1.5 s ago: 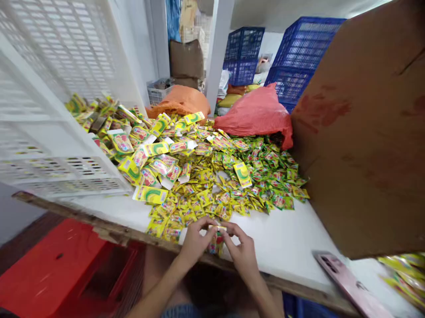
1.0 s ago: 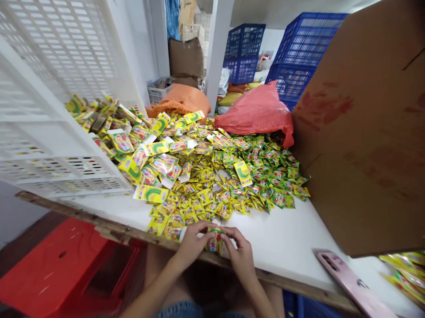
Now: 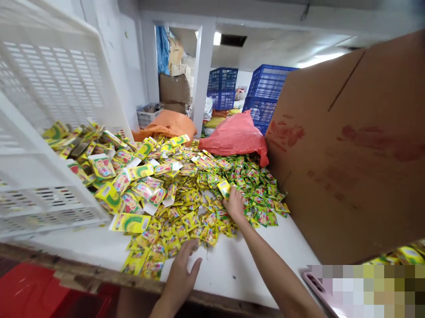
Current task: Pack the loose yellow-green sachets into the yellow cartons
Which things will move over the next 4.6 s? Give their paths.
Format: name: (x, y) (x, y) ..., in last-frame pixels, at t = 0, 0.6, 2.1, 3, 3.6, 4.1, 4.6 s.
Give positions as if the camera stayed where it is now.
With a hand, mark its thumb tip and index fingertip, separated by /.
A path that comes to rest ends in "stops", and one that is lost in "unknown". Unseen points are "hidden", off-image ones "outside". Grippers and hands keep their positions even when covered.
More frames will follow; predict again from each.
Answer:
yellow carton: (224, 188) (193, 251) (194, 252) (192, 266) (193, 266) (194, 270) (195, 272)
yellow-green sachets: hidden (267, 214) (210, 225) (200, 245) hidden hidden hidden
left hand: (198, 258)/(198, 239) (200, 256)/(199, 247) (202, 256)/(200, 256) (204, 264)/(205, 252) (202, 261)/(194, 240) (199, 257)/(201, 251) (198, 261)/(202, 258)
right hand: (228, 198)/(233, 187) (259, 213)/(260, 208) (213, 228)/(211, 223) (203, 245)/(203, 247) (208, 257)/(212, 251) (208, 253)/(204, 247) (205, 263)/(201, 258)

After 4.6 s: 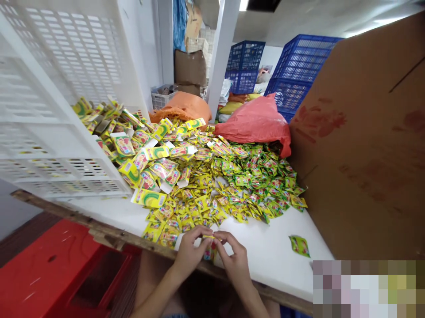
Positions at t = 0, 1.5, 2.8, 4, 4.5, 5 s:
yellow carton: (149, 199) (155, 198) (192, 228) (217, 240) stops
yellow-green sachets: hidden hidden (268, 233) (252, 228) (230, 229) (247, 225)
left hand: (211, 238)/(214, 236) (148, 201)/(159, 188) (192, 228)/(186, 222) (223, 248)/(221, 236) (229, 253)/(224, 245) (228, 253)/(225, 246)
right hand: (217, 240)/(213, 236) (294, 284)/(292, 274) (266, 230)/(269, 229) (253, 223)/(253, 217) (236, 225)/(230, 222) (245, 221)/(241, 218)

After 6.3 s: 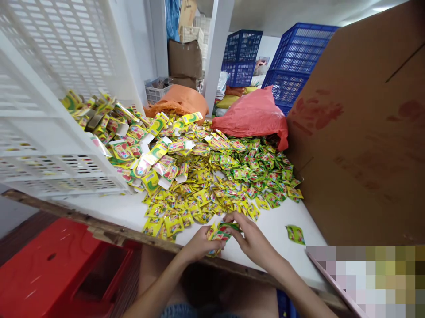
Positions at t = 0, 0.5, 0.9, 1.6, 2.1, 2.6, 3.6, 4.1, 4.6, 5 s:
yellow-green sachets: (230, 228) (231, 225) (231, 223) (227, 228) (224, 220) (215, 221) hidden hidden hidden hidden
left hand: (227, 245)/(223, 238) (227, 247)/(225, 239) (227, 244)/(226, 240) (227, 245)/(225, 243) (228, 235)/(226, 227) (223, 229)/(220, 224) (214, 227)/(212, 226) (212, 225)/(214, 224) (214, 226)/(216, 224) (221, 235)/(221, 223)
right hand: (230, 228)/(227, 224) (227, 230)/(227, 219) (231, 227)/(226, 222) (223, 228)/(219, 230) (225, 224)/(222, 212) (221, 222)/(217, 219) (221, 228)/(217, 226) (218, 228)/(215, 225) (221, 228)/(215, 225) (227, 234)/(223, 229)

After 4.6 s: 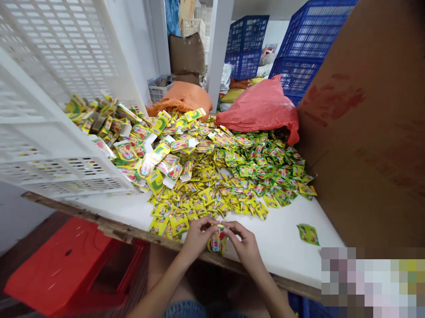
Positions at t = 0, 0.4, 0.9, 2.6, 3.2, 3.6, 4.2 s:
yellow carton: hidden hidden (161, 169) (208, 223) (214, 231) stops
yellow-green sachet: (308, 234) (308, 234) (308, 234) (265, 208) (230, 213) (219, 216) (216, 220)
left hand: (219, 226)/(221, 224) (227, 235)/(226, 223) (175, 176)/(170, 165) (217, 224)/(216, 224) (224, 235)/(220, 233) (224, 238)/(220, 232) (225, 239)/(220, 235)
right hand: (226, 228)/(221, 225) (233, 235)/(229, 229) (291, 275)/(287, 264) (260, 207)/(266, 208) (234, 215)/(232, 208) (226, 214)/(217, 211) (222, 223)/(213, 218)

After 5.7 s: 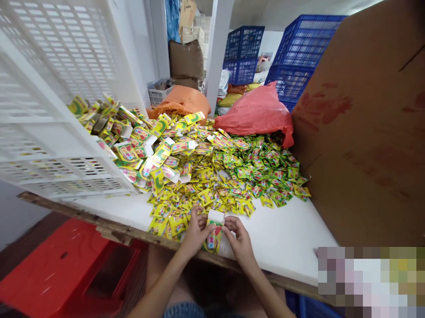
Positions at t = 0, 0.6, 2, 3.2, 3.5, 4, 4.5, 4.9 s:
yellow-green sachets: hidden hidden hidden (254, 209) (251, 209) (229, 211) (223, 218) (222, 217)
left hand: (216, 226)/(209, 212) (216, 225)/(216, 221) (186, 177)/(193, 175) (232, 235)/(227, 227) (228, 230)/(223, 222) (231, 235)/(228, 228) (230, 236)/(227, 230) (230, 235)/(229, 231)
right hand: (225, 226)/(225, 221) (221, 226)/(217, 222) unknown

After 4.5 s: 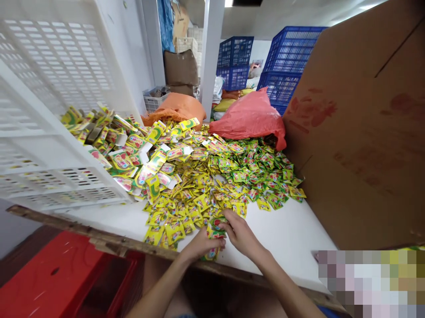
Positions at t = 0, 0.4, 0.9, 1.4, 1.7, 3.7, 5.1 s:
yellow carton: hidden hidden hidden hidden hidden (162, 188) (197, 238)
left hand: (226, 243)/(223, 236) (226, 242)/(225, 238) (225, 242)/(224, 233) (224, 240)/(223, 226) (216, 231)/(209, 219) (166, 199)/(160, 192) (198, 220)/(209, 225)
right hand: (224, 223)/(220, 222) (220, 227)/(214, 220) (217, 225)/(218, 224) (219, 232)/(216, 235) (224, 233)/(225, 226) unknown

